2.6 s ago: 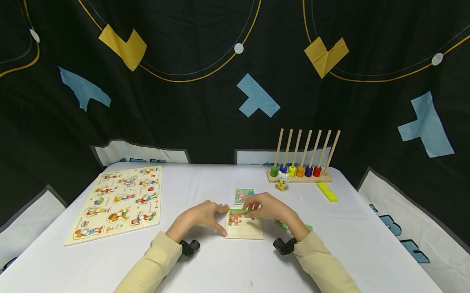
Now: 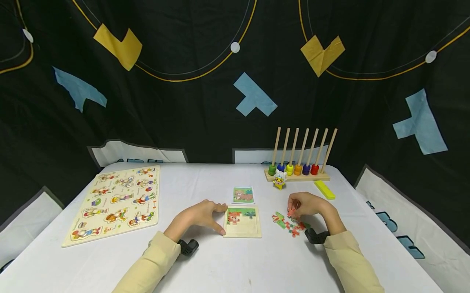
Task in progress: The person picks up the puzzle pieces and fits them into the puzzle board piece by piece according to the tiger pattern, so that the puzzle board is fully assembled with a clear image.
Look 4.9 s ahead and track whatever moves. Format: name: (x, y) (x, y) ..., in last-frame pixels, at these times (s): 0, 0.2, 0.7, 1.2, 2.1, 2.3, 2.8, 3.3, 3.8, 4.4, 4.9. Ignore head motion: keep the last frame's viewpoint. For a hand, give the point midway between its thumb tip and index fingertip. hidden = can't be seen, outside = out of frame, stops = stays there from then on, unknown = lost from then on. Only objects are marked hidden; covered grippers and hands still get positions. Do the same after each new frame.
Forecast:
orange tiger puzzle piece: (292, 213) (292, 212) (288, 209) (280, 209) (268, 212) (264, 213) (252, 214) (245, 217) stops
right hand: (284, 212) (282, 212) (280, 206) (271, 207) (260, 208) (256, 208) (241, 208) (234, 212) stops

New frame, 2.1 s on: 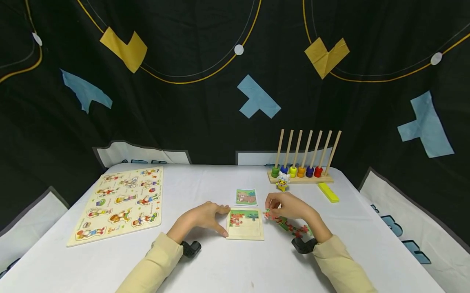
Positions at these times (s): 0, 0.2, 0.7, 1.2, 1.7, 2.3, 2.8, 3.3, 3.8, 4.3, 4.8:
orange tiger puzzle piece: (271, 214) (267, 215) (255, 216) (248, 219) (245, 221) stops
right hand: (262, 210) (259, 210) (243, 210) (236, 214) (236, 214) (237, 217) (238, 217) (239, 221) (240, 220) (242, 218) (255, 212)

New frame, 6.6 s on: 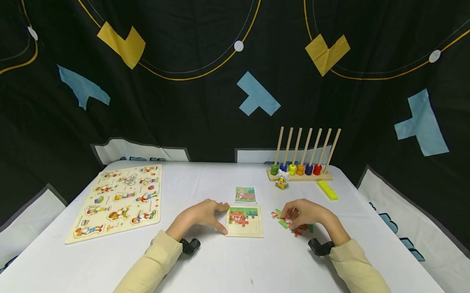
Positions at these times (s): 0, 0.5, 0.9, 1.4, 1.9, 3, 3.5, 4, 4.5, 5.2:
orange and teal puzzle piece: (297, 231) (297, 231) (295, 230) (294, 232) (281, 223) (256, 219) stops
right hand: (280, 222) (285, 227) (285, 227) (286, 224) (275, 215) (251, 213) (247, 214) (246, 215) (247, 219) (251, 212)

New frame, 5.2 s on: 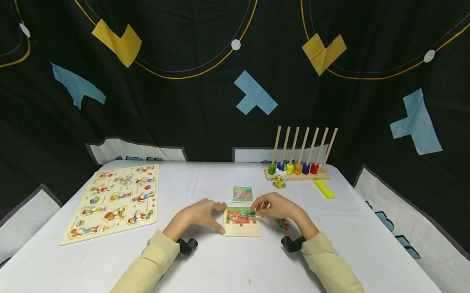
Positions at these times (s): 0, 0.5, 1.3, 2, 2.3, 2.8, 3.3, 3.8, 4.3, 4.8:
green and orange corner puzzle piece: (275, 213) (275, 213) (272, 213) (272, 210) (272, 210) (272, 209) (268, 207) (264, 207) (257, 211) (250, 215)
right hand: (248, 211) (261, 203) (268, 211) (266, 210) (266, 210) (264, 205) (259, 201) (255, 203) (249, 206) (240, 210)

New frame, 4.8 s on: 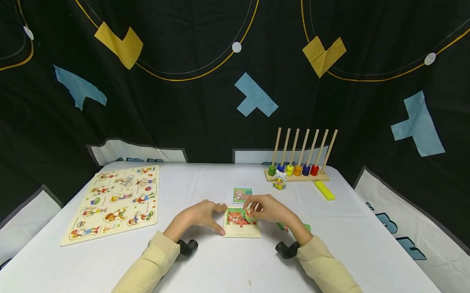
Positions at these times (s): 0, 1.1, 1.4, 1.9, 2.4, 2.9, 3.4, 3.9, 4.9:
green and orange corner puzzle piece: (250, 216) (231, 227) stops
right hand: (240, 211) (225, 222) (226, 224) (227, 225) (230, 222) (231, 223) (229, 223) (229, 223) (249, 207)

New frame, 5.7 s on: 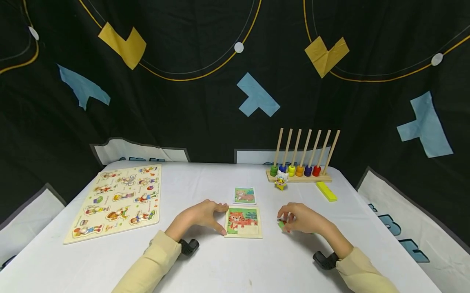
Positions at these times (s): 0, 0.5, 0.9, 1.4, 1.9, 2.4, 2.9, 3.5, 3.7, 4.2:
green and orange edge puzzle piece: (283, 225) (283, 226) (283, 227) (283, 228) (282, 228) (272, 225) (258, 226) (245, 228) stops
right hand: (274, 222) (276, 224) (278, 226) (278, 227) (276, 223) (266, 219) (252, 219) (239, 222) (237, 223) (236, 225)

